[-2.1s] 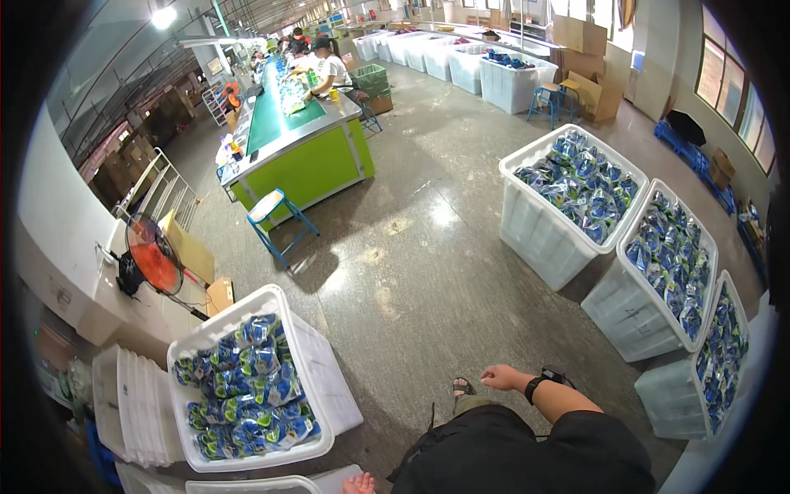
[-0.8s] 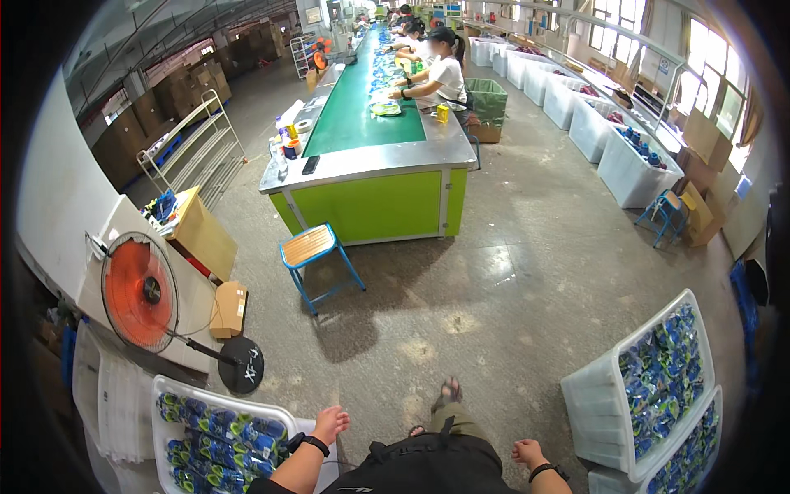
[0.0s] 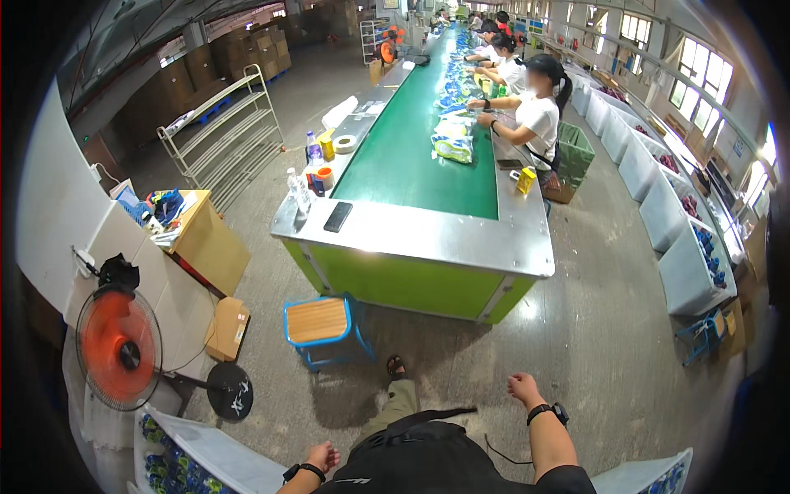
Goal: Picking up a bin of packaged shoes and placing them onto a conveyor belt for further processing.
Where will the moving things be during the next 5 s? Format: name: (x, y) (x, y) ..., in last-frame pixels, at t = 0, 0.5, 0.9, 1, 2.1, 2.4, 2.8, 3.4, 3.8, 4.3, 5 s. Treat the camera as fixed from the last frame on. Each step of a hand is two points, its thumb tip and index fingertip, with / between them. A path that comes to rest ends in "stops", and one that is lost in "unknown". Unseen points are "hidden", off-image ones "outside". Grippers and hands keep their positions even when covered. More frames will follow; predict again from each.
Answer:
bagged pair of blue shoes: (453, 148) (453, 148) (453, 148) (453, 148) (450, 148) (452, 156) (484, 202) (490, 231) (490, 231) hidden hidden
left hand: (327, 441)/(331, 444) (315, 324)/(318, 328) (321, 329)/(327, 333) (327, 334)/(333, 338) (343, 292)/(347, 302) (341, 306)/(340, 311) (341, 313)/(342, 316) (392, 273)/(389, 277) (467, 342)/(462, 342) (496, 458)/(494, 458) outside
right hand: (510, 378)/(510, 379) (504, 295)/(502, 301) (490, 214)/(489, 219) (488, 199)/(487, 204) (459, 160)/(461, 148) (465, 165)/(464, 151) (498, 220)/(496, 203) (503, 389)/(512, 394) outside outside outside

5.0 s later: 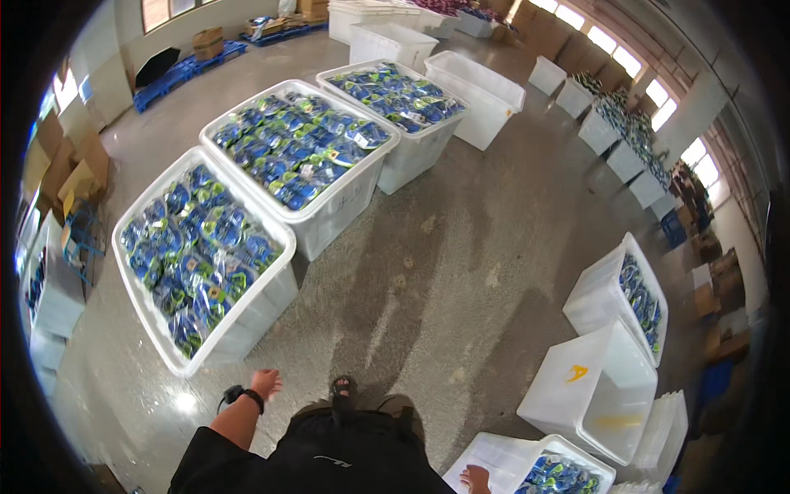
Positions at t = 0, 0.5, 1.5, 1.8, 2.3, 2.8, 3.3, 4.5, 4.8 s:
white plastic bin of bagged shoes: (395, 111) (395, 111) (395, 111) (406, 130) (413, 156) (410, 151) (412, 150) (420, 154) (420, 156)
left hand: (277, 371)/(278, 374) (378, 264)/(377, 269) (420, 154)/(420, 159) (407, 148)/(409, 156) (402, 144)/(404, 161) (403, 144)/(404, 159) (402, 143)/(404, 158) (395, 144)/(393, 160) (394, 145)/(391, 161)
right hand: (466, 467)/(466, 465) (509, 357)/(506, 359) (550, 216)/(549, 219) (509, 146)/(509, 148) (479, 118)/(481, 123) (477, 113)/(478, 121) (480, 116)/(482, 123) (478, 114)/(475, 119) (477, 114)/(474, 119)

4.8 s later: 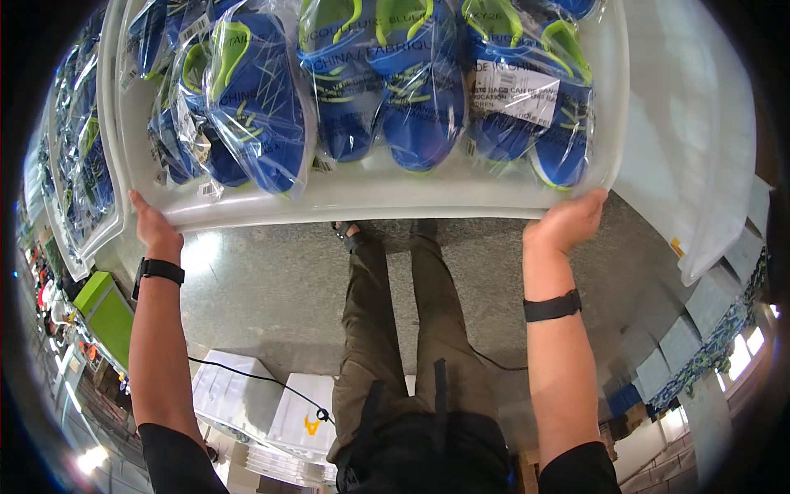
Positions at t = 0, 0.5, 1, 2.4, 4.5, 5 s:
white plastic bin of bagged shoes: (368, 93) (359, 19) (239, 5) outside (248, 7) (258, 16)
left hand: (130, 189)/(153, 190) (132, 178)/(153, 185) (174, 218)/(187, 210) (233, 352)/(241, 339) (277, 318)/(290, 310) (291, 298)/(296, 296)
right hand: (605, 191)/(589, 173) (598, 164)/(578, 146) (616, 111)/(594, 99) (630, 44)/(604, 44) (601, 11)/(564, 6) (610, 4)/(585, 24)

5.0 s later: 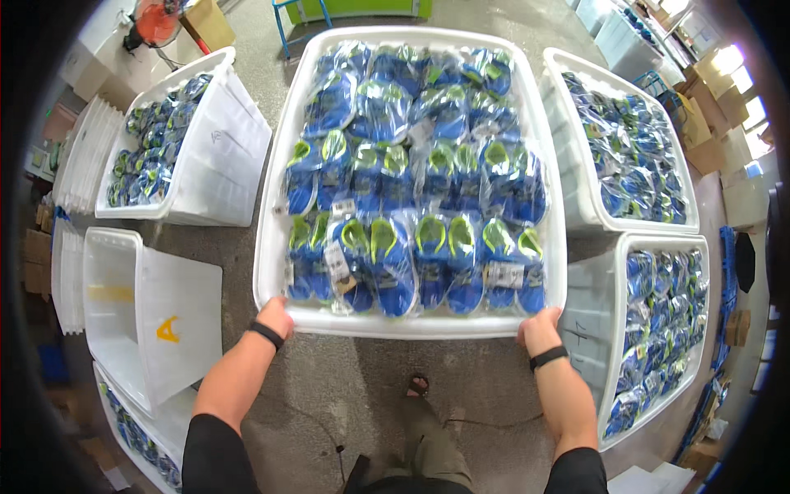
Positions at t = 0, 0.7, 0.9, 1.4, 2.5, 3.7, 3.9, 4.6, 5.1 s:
white plastic bin of bagged shoes: (413, 183) (406, 186) (402, 177) (420, 168) (421, 160) (437, 55) stops
left hand: (287, 302)/(286, 304) (296, 296)/(294, 297) (291, 285)/(294, 287) (271, 300)/(274, 307) (180, 92)/(181, 96) (208, 38)/(204, 45) (230, 22)/(227, 29) outside outside
right hand: (557, 304)/(538, 308) (559, 308)/(542, 322) (550, 309)/(531, 324) (523, 322)/(512, 332) (324, 320)/(326, 329) (505, 91)/(511, 77) (500, 88)/(509, 77) outside outside

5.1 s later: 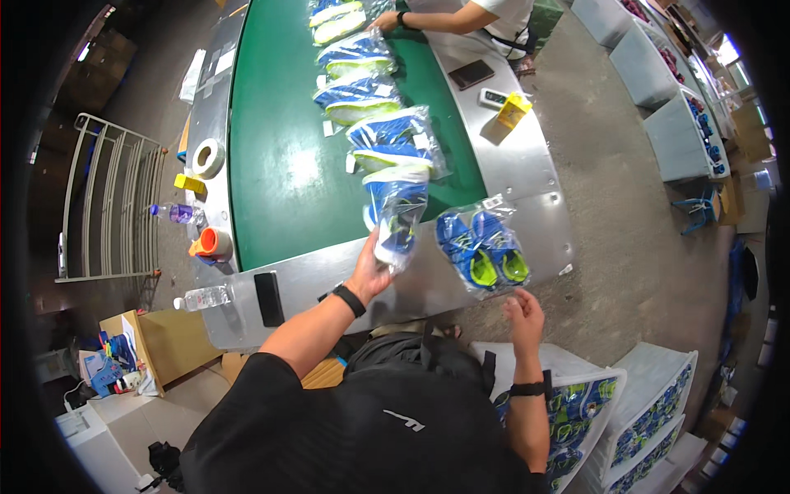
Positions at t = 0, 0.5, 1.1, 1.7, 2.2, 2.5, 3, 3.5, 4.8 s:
bagged pair of blue shoes: (395, 212) (387, 268) (410, 259) (524, 336) (537, 410) (558, 423) (607, 410) (607, 395) (607, 395)
left hand: (382, 229)/(402, 229) (334, 278)/(333, 274) (370, 266)/(388, 265) (504, 345)/(514, 328) (538, 416)/(534, 408) (499, 383)/(492, 374) (420, 360)/(410, 352) (400, 383)/(389, 374) (383, 289)/(375, 279)
right hand: (509, 301)/(513, 289) (422, 301)/(435, 277) (442, 310)/(446, 279) (539, 389)/(545, 359) (549, 433)/(546, 422) (559, 443)/(556, 440) (605, 426)/(602, 425) (617, 412)/(622, 413) (546, 401)/(561, 398)

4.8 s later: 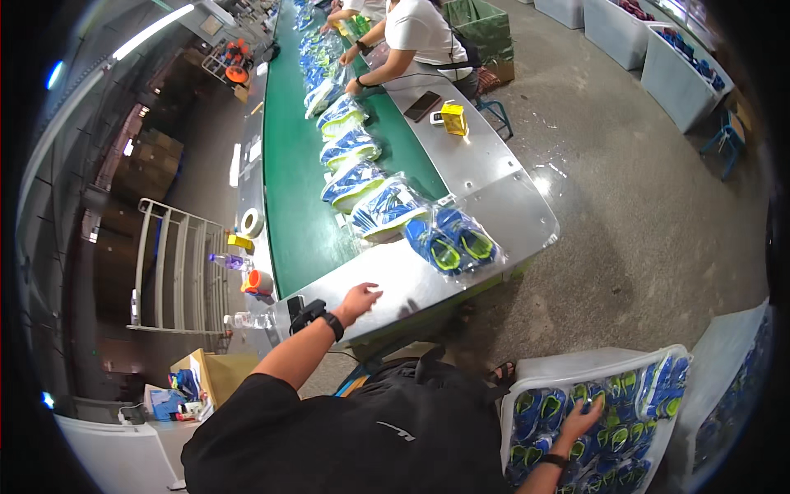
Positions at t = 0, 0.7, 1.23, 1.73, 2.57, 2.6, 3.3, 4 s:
bagged pair of blue shoes: (391, 207) (402, 211) (392, 203) (412, 202) (369, 243) (368, 243) (415, 255) (611, 416)
left hand: (381, 293)/(377, 289) (390, 225)/(389, 225) (371, 221)/(366, 215) (402, 214)/(405, 211) (367, 255)/(350, 247) (366, 255)/(349, 246) (390, 244)/(421, 253) (464, 342)/(469, 346)
right hand: (584, 405)/(603, 400) (533, 365)/(551, 354) (489, 299)/(500, 280) (491, 327)/(500, 312) (409, 271)/(416, 252) (404, 267)/(411, 245) (447, 265)/(464, 254) (614, 444)/(630, 428)

